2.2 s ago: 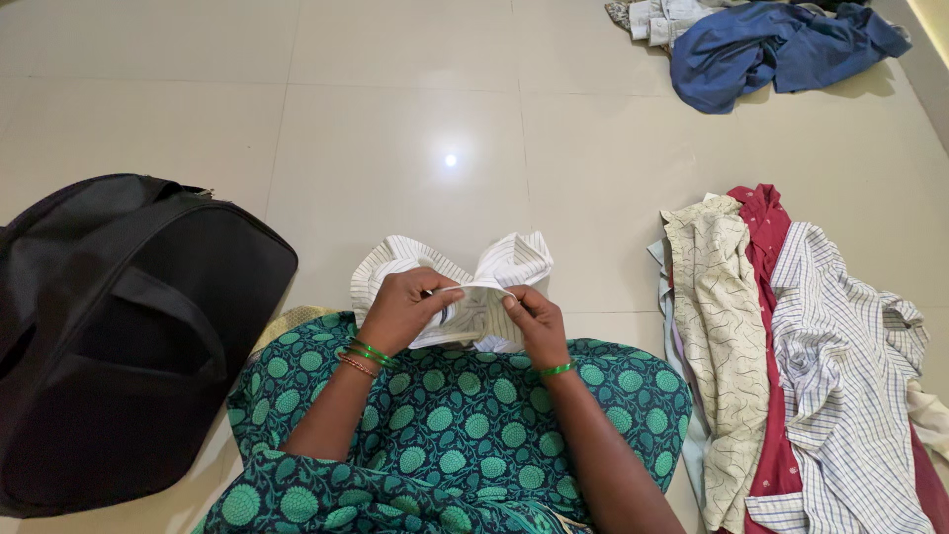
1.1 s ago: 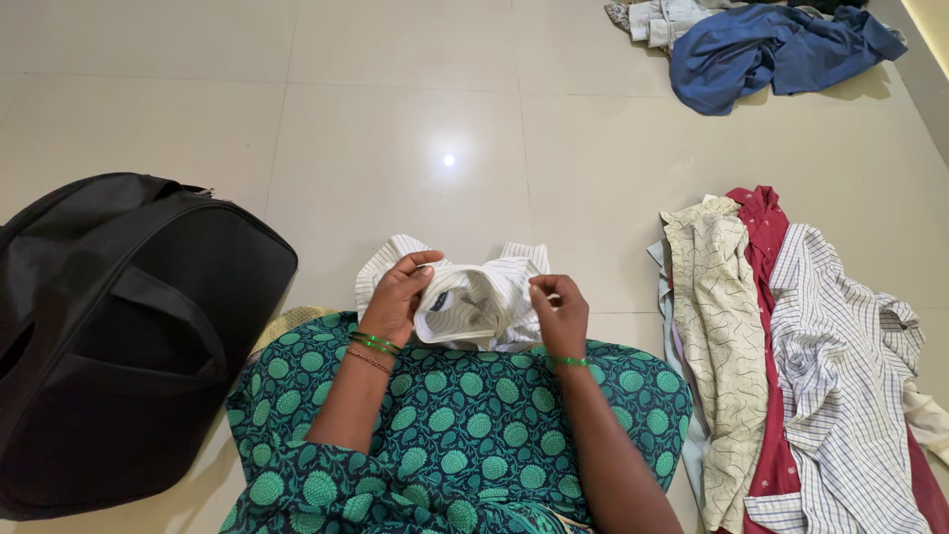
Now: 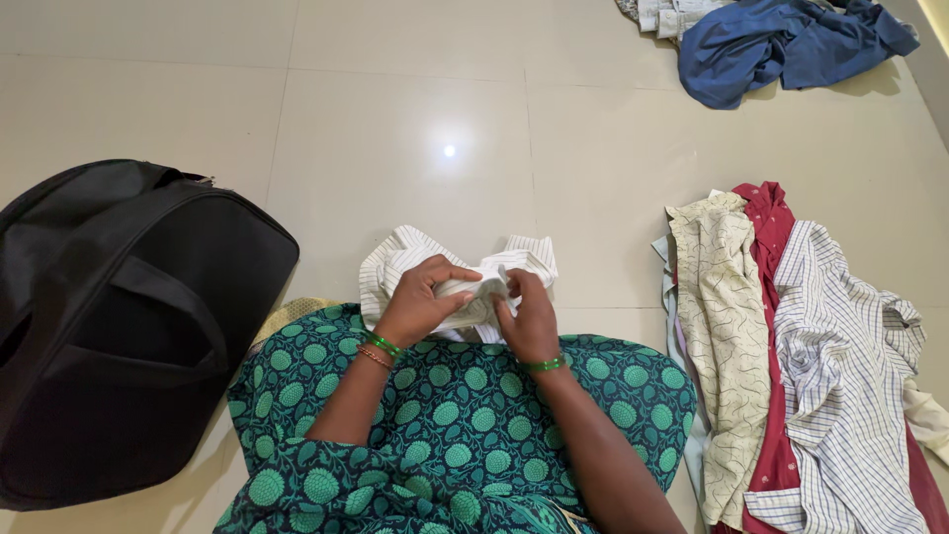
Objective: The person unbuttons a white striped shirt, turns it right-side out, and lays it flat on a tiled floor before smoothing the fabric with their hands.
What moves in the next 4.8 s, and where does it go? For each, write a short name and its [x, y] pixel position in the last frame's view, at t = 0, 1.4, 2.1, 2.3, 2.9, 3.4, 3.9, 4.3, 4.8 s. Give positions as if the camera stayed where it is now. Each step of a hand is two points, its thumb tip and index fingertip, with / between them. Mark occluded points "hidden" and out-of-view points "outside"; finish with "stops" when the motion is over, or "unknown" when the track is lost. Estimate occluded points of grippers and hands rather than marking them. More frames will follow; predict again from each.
white pinstriped short-sleeve shirt: [466, 291] [473, 295] [458, 289] [458, 289] [452, 290] [453, 291] [495, 259] [572, 260] [552, 203]
left hand: [470, 301]/[477, 278] [468, 280]/[468, 274] [433, 293]/[436, 279] [436, 306]/[430, 288] [399, 286]/[403, 265] [389, 275]/[393, 249] [407, 245]/[379, 175] [430, 232]/[425, 218] [307, 32]/[313, 35]
right hand: [495, 297]/[508, 275] [514, 291]/[514, 273] [533, 276]/[538, 265] [531, 282]/[536, 270] [527, 287]/[525, 271] [511, 290]/[506, 283] [659, 90]/[656, 89] [657, 97]/[650, 83] [893, 60]/[893, 48]

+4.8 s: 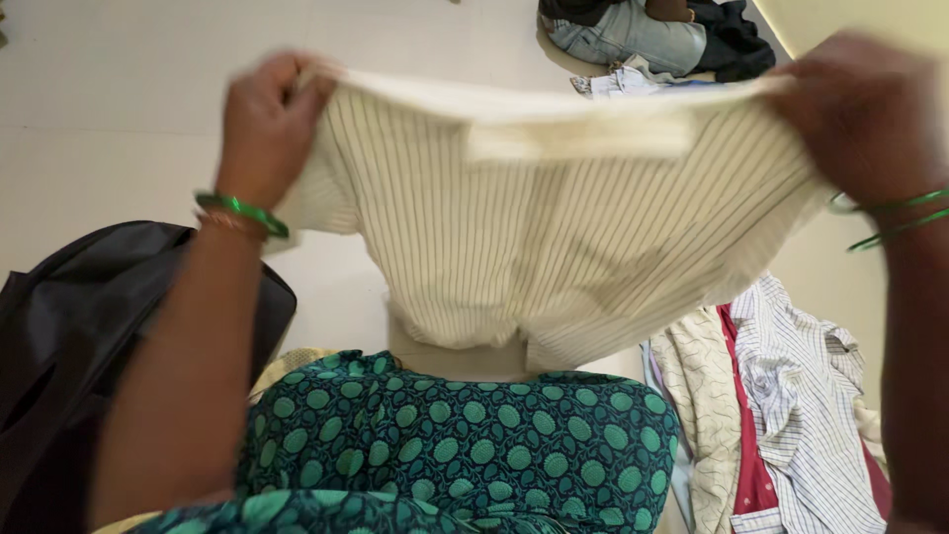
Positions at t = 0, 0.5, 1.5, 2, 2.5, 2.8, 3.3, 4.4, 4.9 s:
white pinstriped short-sleeve shirt: [526, 215] [522, 178] [584, 185] [598, 139] [615, 83] [534, 173] [468, 223] [430, 238] [429, 234]
left hand: [324, 82]/[328, 84] [306, 3]/[305, 4] unknown
right hand: [759, 106]/[759, 98] [823, 85]/[833, 78] [827, 70]/[825, 80] unknown

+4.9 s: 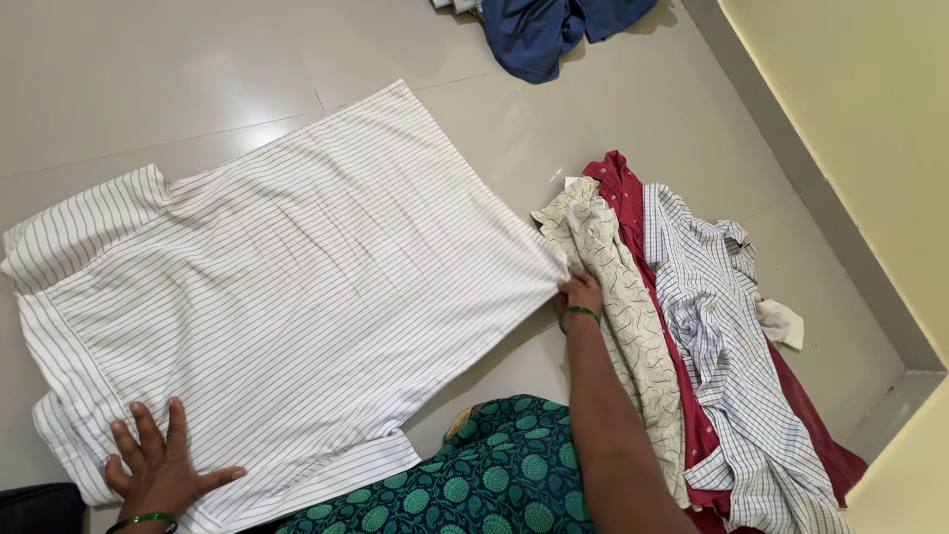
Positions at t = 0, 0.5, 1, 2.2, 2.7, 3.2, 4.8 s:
white pinstriped short-sleeve shirt: [294, 297] [318, 305] [338, 307] [329, 282] [322, 292] [304, 309] [304, 292]
left hand: [248, 466]/[178, 395] [238, 478]/[188, 389] [231, 411]/[157, 379] [41, 385]/[44, 396] [59, 390]/[45, 401] [146, 341]/[86, 322] [156, 250]/[141, 223]
right hand: [559, 279]/[569, 269] [542, 288]/[541, 271] [466, 289]/[473, 267] [432, 271]/[449, 241] [441, 272]/[460, 243] [397, 214]/[408, 184] [319, 211]/[321, 180]

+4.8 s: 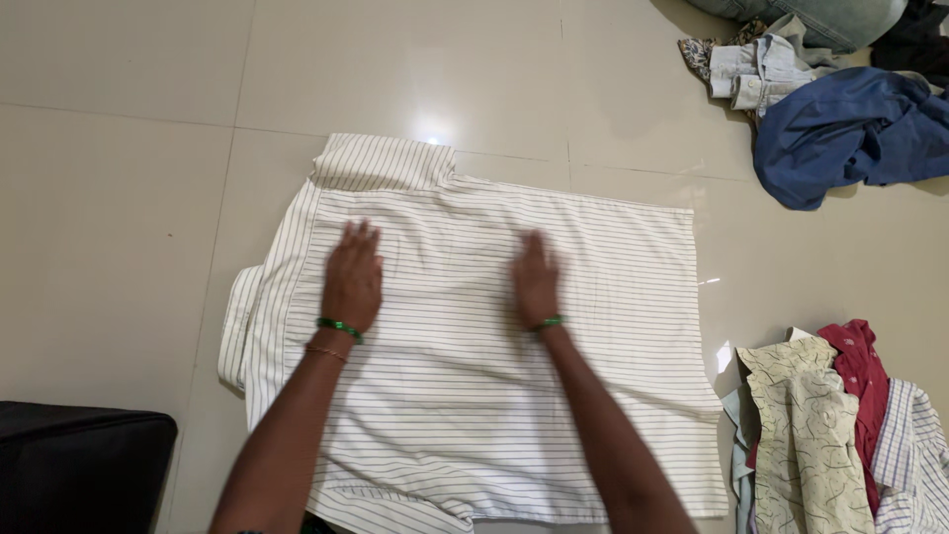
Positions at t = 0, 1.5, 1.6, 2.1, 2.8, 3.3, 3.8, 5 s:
white pinstriped short-sleeve shirt: [474, 344] [468, 353] [467, 355] [466, 344] [466, 346] [487, 340] [489, 338] [451, 334]
left hand: [378, 259]/[376, 230] [342, 266]/[330, 227] [343, 267]/[330, 227] [349, 263]/[331, 222] [348, 261]/[328, 222] [342, 320]/[316, 278] [311, 312]/[302, 282] [327, 342]/[303, 293]
right hand: [514, 265]/[528, 236] [558, 241]/[575, 208] [598, 239]/[621, 213] [379, 323]/[394, 273] [634, 307]/[663, 285] [633, 298]/[664, 277] [604, 268]/[637, 256] [654, 363]/[679, 340]

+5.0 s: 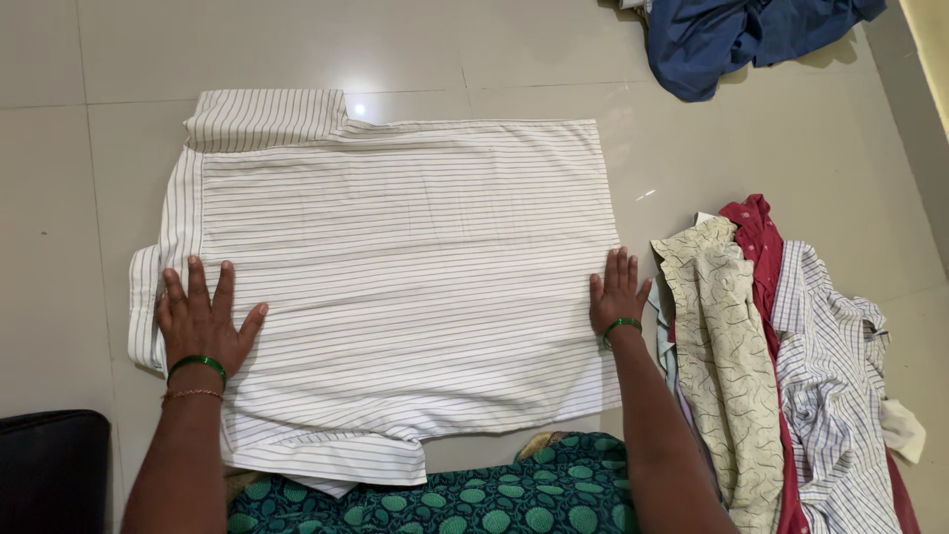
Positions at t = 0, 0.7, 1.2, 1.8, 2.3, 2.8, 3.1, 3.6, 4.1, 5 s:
white pinstriped short-sleeve shirt: [393, 279] [413, 280] [447, 285] [436, 282] [434, 293] [437, 298] [432, 290] [430, 283] [426, 290] [435, 289]
left hand: [265, 306]/[227, 261] [371, 463]/[383, 451] [372, 460]/[373, 453] [357, 444]/[366, 411] [363, 460]/[338, 453] [355, 438]/[362, 421] [351, 444]/[364, 420] [353, 382]/[323, 351] [339, 395]/[333, 371] [280, 398]/[275, 387]
right hand: [593, 275]/[615, 251] [619, 408]/[607, 380] [637, 392]/[628, 387] [552, 347]/[543, 334] [446, 427]/[419, 410] [451, 434]/[437, 418] [448, 430]/[438, 423] [409, 424]/[410, 380] [374, 438]/[376, 394] [384, 432]/[386, 455]

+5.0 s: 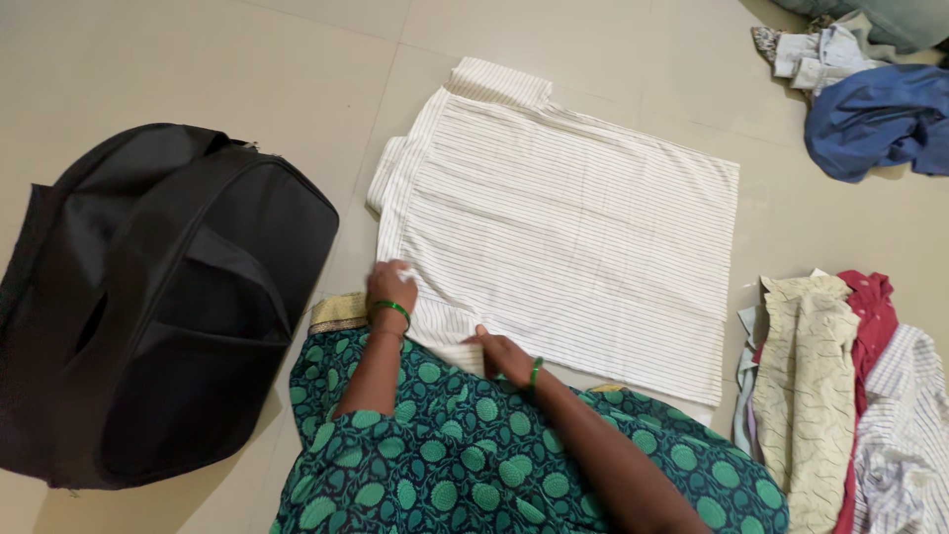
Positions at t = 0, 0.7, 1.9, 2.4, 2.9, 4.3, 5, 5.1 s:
white pinstriped short-sleeve shirt: [555, 237] [549, 242] [526, 244] [519, 238] [510, 245] [515, 250] [541, 244] [541, 244]
left hand: [411, 280]/[410, 272] [398, 281]/[402, 271] [426, 324]/[419, 257] [443, 296]/[429, 250] [440, 281]/[433, 243] [440, 282]/[430, 244] [422, 244]/[398, 213] [449, 260]/[437, 223]
right hand: [479, 330]/[469, 357] [459, 369]/[451, 359] [622, 387]/[648, 316] [512, 311]/[530, 277] [551, 321]/[574, 292] [622, 302]/[657, 288] [620, 293]/[655, 281] [620, 292]/[655, 279]

